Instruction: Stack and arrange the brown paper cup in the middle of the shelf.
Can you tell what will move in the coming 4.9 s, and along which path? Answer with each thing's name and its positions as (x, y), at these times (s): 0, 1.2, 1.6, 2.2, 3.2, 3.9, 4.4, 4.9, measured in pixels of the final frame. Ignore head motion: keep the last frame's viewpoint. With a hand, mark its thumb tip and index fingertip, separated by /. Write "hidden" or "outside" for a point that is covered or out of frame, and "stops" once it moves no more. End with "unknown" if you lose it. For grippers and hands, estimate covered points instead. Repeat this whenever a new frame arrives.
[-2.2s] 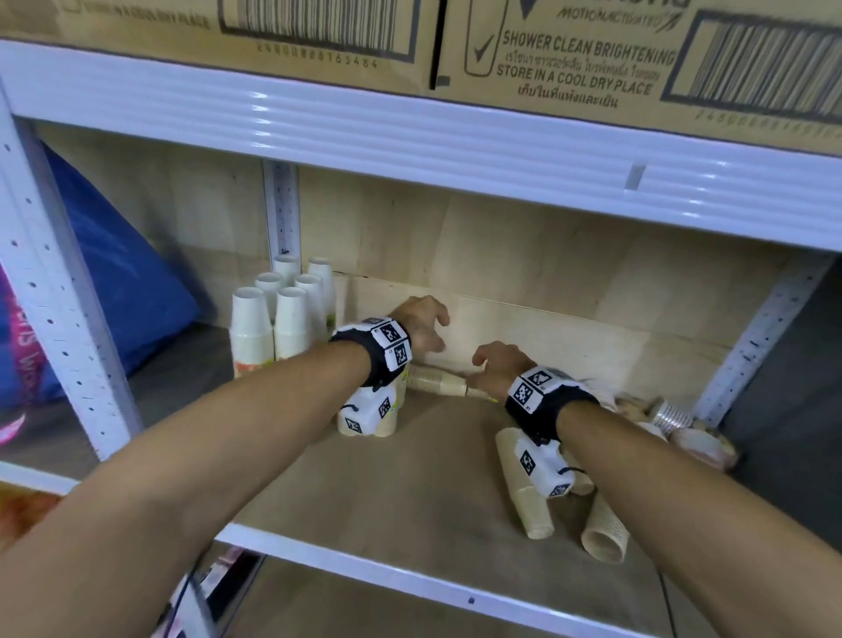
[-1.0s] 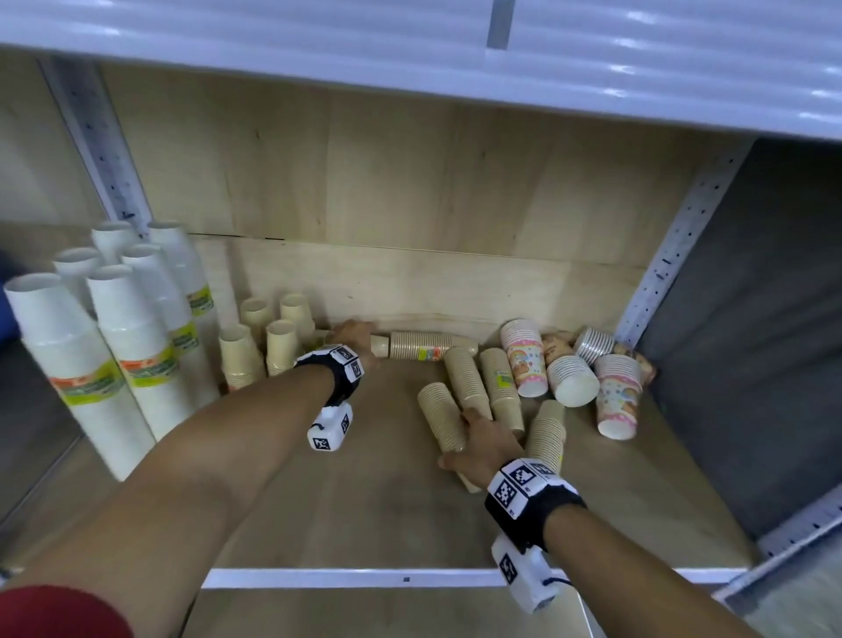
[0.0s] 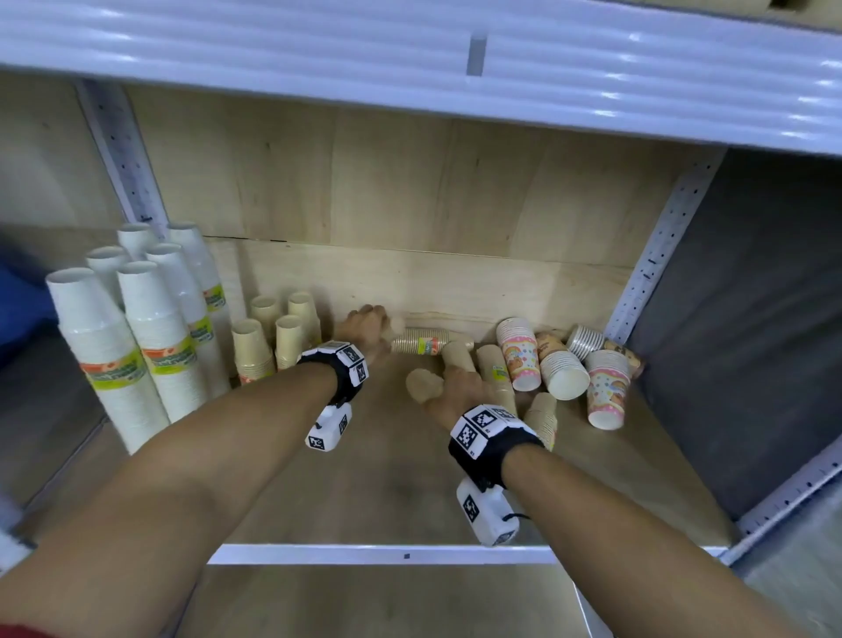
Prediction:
brown paper cup stack: hidden (370, 384) (370, 383) (370, 382) (370, 381) (370, 382) (368, 385) (282, 405)
brown paper cup stack: (426, 388) (404, 383) (406, 384) (407, 382) (408, 382) (407, 381) (409, 381) (335, 391)
left hand: (386, 341)/(381, 321) (388, 335)/(380, 317) (391, 331)/(378, 317) (385, 335)/(385, 314) (384, 335)/(383, 321) (386, 340)/(393, 322) (376, 343)/(383, 334) (292, 352)/(295, 341)
right hand: (436, 380)/(447, 381) (400, 336)/(406, 334) (405, 331)/(415, 324) (407, 333)/(416, 326) (411, 330)/(416, 327) (404, 335)/(416, 325) (401, 336)/(416, 329) (312, 341)/(325, 328)

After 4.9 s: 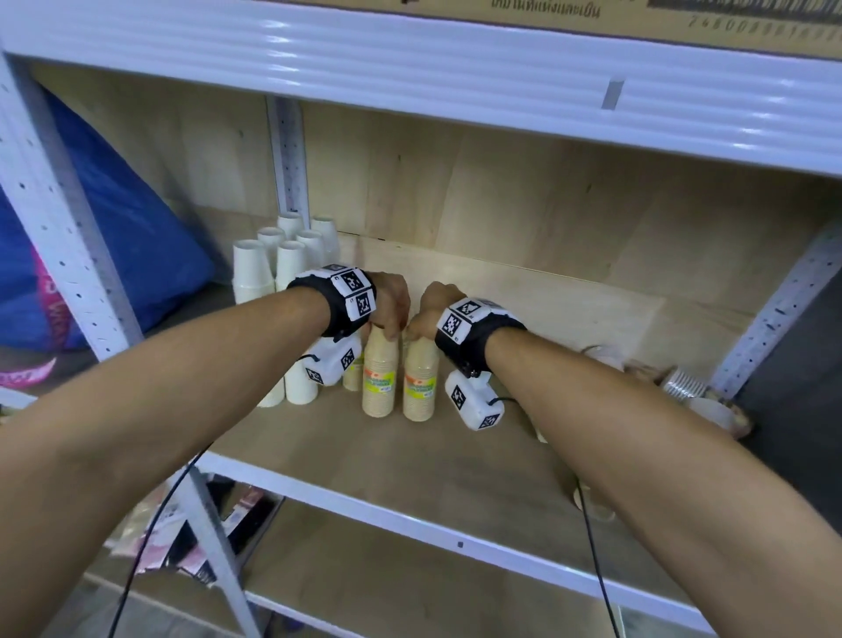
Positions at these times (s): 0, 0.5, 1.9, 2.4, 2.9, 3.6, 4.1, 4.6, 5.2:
brown paper cup stack: (380, 374) (340, 374) (352, 327) stops
brown paper cup stack: (420, 378) (365, 380) (393, 388) stops
brown paper cup stack: hidden hidden (500, 349) (528, 354) (527, 354) (515, 347) (507, 325) (485, 360) (479, 368)
brown paper cup stack: hidden hidden (540, 395) (537, 390) (532, 387) (532, 382) (518, 371) (508, 382) (509, 381)
left hand: (391, 334)/(394, 326) (350, 343)/(352, 330) (519, 329)/(532, 308) (517, 350)/(523, 329) (508, 358)/(515, 348) (494, 360)/(504, 336) (498, 346)/(495, 321) (481, 380)/(479, 344) (492, 354)/(492, 325)
right hand: (409, 328)/(423, 318) (366, 344)/(371, 330) (533, 363)/(553, 364) (530, 404)/(553, 374) (528, 420)/(547, 391) (532, 395)/(552, 386) (540, 352)/(545, 348) (521, 340)/(523, 336) (519, 338)/(522, 324)

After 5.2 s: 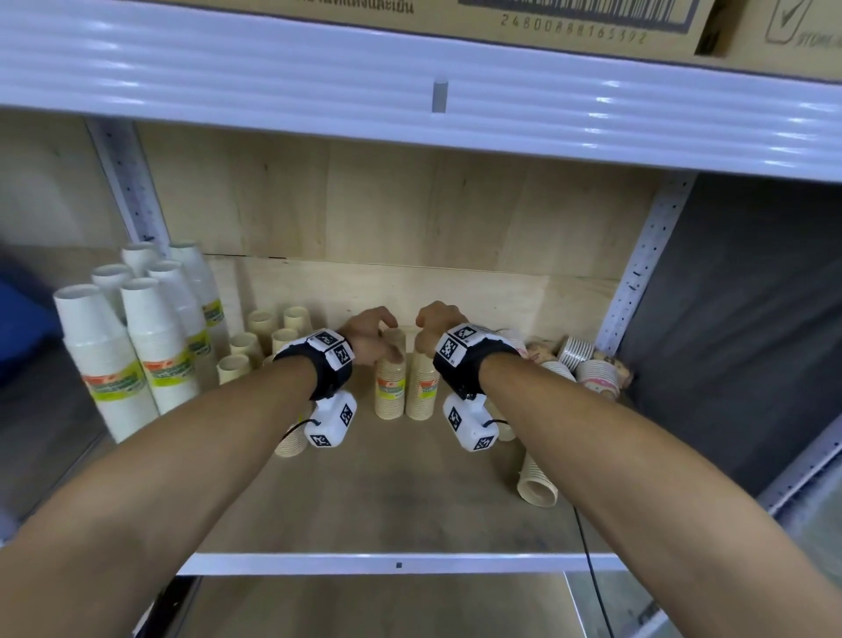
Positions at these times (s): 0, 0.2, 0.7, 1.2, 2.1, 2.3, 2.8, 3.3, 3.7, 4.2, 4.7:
brown paper cup stack: (389, 378) (389, 380) (390, 380) (390, 382) (291, 466) (245, 464) (213, 466) (225, 395) stops
brown paper cup stack: (422, 384) (420, 384) (421, 382) (422, 384) (339, 445) (301, 447) (275, 444) (289, 477) stops
brown paper cup stack: (504, 428) (504, 428) (504, 428) (504, 428) (504, 428) (504, 428) (504, 428) (504, 428) (504, 428) (504, 428) (500, 405)
brown paper cup stack: (537, 480) (537, 480) (537, 480) (537, 480) (537, 480) (537, 480) (537, 480) (537, 480) (537, 480) (537, 480) (542, 454)
left hand: (400, 360)/(397, 331) (405, 345)/(402, 329) (403, 346)/(402, 334) (401, 342)/(406, 327) (296, 400)/(298, 389) (254, 403)/(250, 392) (225, 412)/(238, 398) (239, 359)/(256, 339) (351, 324)/(360, 305) (462, 364)/(481, 338) (494, 413)/(511, 384)
right hand: (425, 339)/(425, 324) (421, 340)/(421, 327) (421, 343)/(426, 331) (418, 348)/(419, 340) (324, 410)/(338, 396) (288, 424)/(295, 404) (245, 430)/(259, 398) (277, 382)/(289, 360) (397, 346)/(407, 330) (506, 393)/(537, 377) (519, 432)/(553, 416)

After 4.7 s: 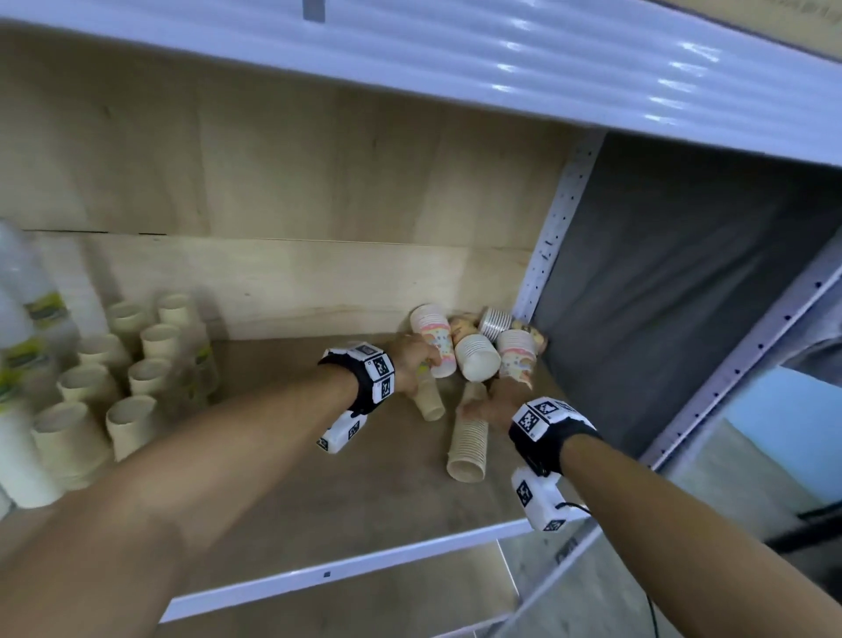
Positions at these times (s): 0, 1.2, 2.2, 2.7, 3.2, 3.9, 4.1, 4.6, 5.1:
brown paper cup stack: (426, 392) (423, 385) (402, 365) (393, 383) (393, 391) (393, 387) stops
brown paper cup stack: (470, 433) (479, 424) (434, 372) (426, 394) (430, 391) (428, 386) stops
left hand: (421, 395)/(436, 363) (419, 407)/(438, 384) (404, 356)/(393, 334) (401, 362)/(398, 334) (412, 339)/(406, 325) (412, 340)/(413, 320) (408, 338)/(412, 326) (412, 340)/(411, 329) (404, 339)/(416, 324)
right hand: (447, 414)/(478, 391) (464, 425)/(466, 392) (436, 378)/(459, 337) (421, 370)/(432, 338) (428, 349)/(435, 345) (424, 343)/(436, 331) (433, 341)/(432, 328) (425, 345)/(433, 333) (432, 343)/(428, 328)

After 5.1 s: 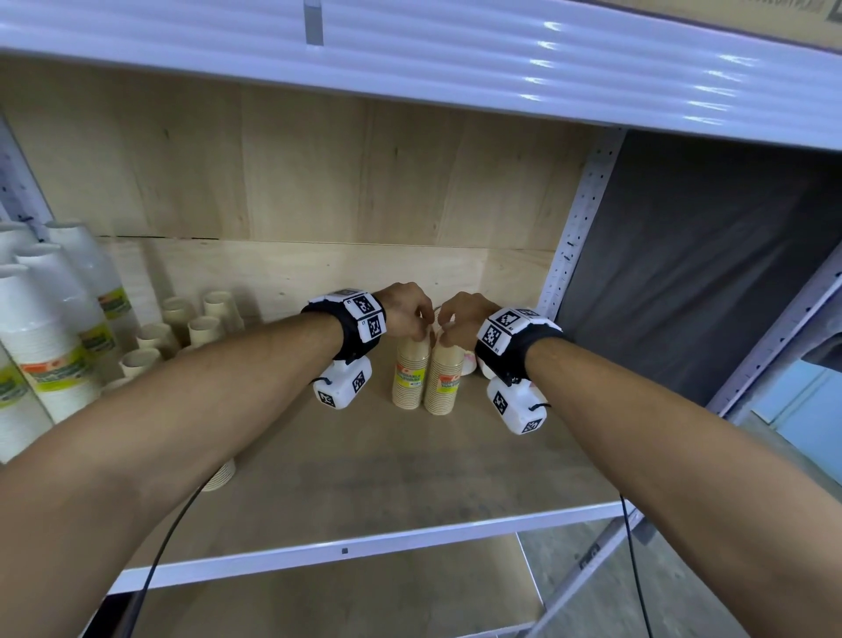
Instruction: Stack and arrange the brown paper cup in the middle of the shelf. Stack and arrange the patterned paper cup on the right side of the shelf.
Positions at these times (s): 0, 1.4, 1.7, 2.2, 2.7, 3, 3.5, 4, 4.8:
brown paper cup stack: (410, 371) (191, 479) (120, 508) (104, 515) (123, 513) stops
brown paper cup stack: (443, 376) (263, 465) (201, 485) (184, 488) (190, 486) stops
pink patterned paper cup stack: (467, 362) (467, 362) (467, 362) (467, 362) (467, 362) (467, 362) (467, 362) (467, 327) (464, 319)
left hand: (421, 333)/(433, 319) (183, 399)/(196, 386) (120, 439)/(141, 415) (112, 449)/(133, 420) (129, 379)/(146, 358) (243, 325)/(251, 299) (413, 306)/(407, 274) (464, 336)/(441, 312) (485, 346)/(448, 333)
right hand: (448, 337)/(445, 323) (231, 425)/(258, 398) (167, 446)/(186, 423) (141, 452)/(155, 428) (152, 382)/(181, 361) (263, 341)/(284, 318) (439, 320)/(455, 307) (490, 345)/(505, 331) (471, 335)/(494, 320)

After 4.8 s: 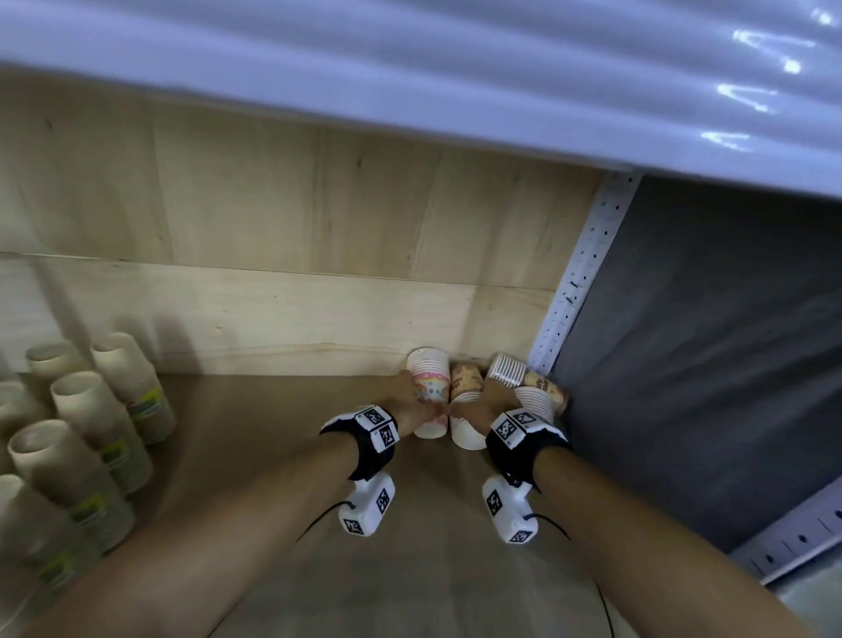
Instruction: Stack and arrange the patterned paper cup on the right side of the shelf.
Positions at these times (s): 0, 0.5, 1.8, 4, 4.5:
pink patterned paper cup stack: (429, 389) (429, 389) (383, 441) (175, 464) (187, 487)
tan patterned paper cup stack: (467, 404) (466, 405) (439, 430) (252, 457) (258, 475)
left hand: (462, 410)/(421, 385) (449, 420)/(405, 370) (412, 402)/(409, 368) (216, 407)/(219, 393) (352, 374)/(351, 360)
right hand: (442, 402)/(474, 378) (445, 406)/(475, 390) (414, 463)/(449, 416) (229, 430)/(246, 377) (374, 374)/(398, 357)

